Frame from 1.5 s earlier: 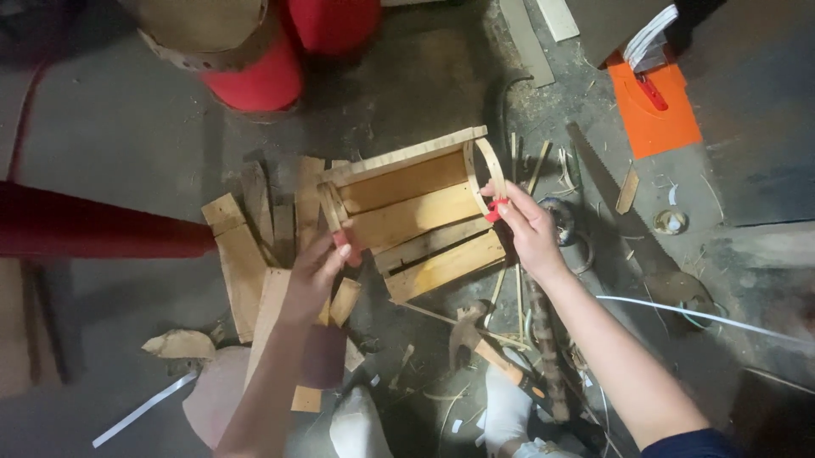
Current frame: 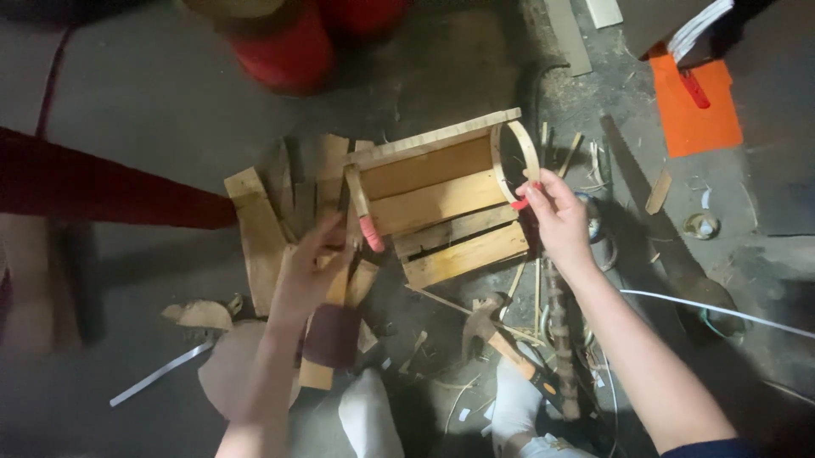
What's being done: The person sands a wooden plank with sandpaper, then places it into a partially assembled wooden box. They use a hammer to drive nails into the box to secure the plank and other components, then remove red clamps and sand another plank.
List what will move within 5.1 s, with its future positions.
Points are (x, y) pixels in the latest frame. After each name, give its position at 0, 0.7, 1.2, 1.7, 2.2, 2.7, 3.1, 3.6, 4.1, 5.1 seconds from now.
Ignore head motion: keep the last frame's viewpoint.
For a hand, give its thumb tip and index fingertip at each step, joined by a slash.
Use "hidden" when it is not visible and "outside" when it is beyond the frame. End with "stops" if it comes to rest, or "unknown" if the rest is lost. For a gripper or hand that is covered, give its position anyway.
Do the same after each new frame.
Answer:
sandpaper sheet: (331, 336) (339, 329) (399, 351) (401, 348) (411, 358) (414, 335) (422, 332) (411, 384) (408, 373) (395, 330)
pale wooden plank: (283, 299) (283, 299) (283, 299) (281, 310) (331, 313) (287, 313) (255, 310) stops
yellow wooden plank: (327, 312) (327, 312) (327, 312) (327, 312) (327, 312) (327, 312) (327, 312) (403, 325) (411, 305) (420, 335)
left hand: (353, 256)/(341, 226) (341, 341)/(328, 313) (375, 347)/(372, 314) (295, 327)/(273, 306) (328, 338)/(332, 316) (298, 344)/(310, 321) (303, 332)/(278, 317) (381, 396)/(388, 343) (409, 375)/(401, 324) (423, 396)/(450, 386)
right hand: (527, 190)/(527, 170) (529, 203)/(526, 184) (531, 205)/(523, 187) (479, 305)/(484, 278) (418, 347)/(407, 341) (431, 346)/(421, 318) (437, 321)/(429, 311) (392, 341)/(389, 334) (373, 321)/(374, 322) (389, 378)/(380, 284)

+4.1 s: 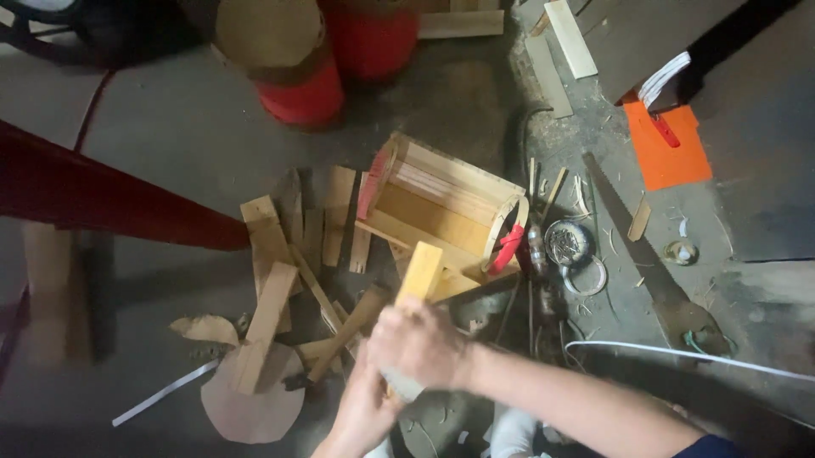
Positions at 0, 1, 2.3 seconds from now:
sandpaper sheet: (405, 375) (393, 335) (398, 324)
yellow wooden plank: (409, 318) (416, 343) (408, 336)
left hand: (405, 390)/(399, 341) (419, 407)/(445, 399) (414, 385)/(421, 349)
right hand: (374, 328)/(374, 329) (387, 383)/(381, 295) (397, 335)/(383, 319)

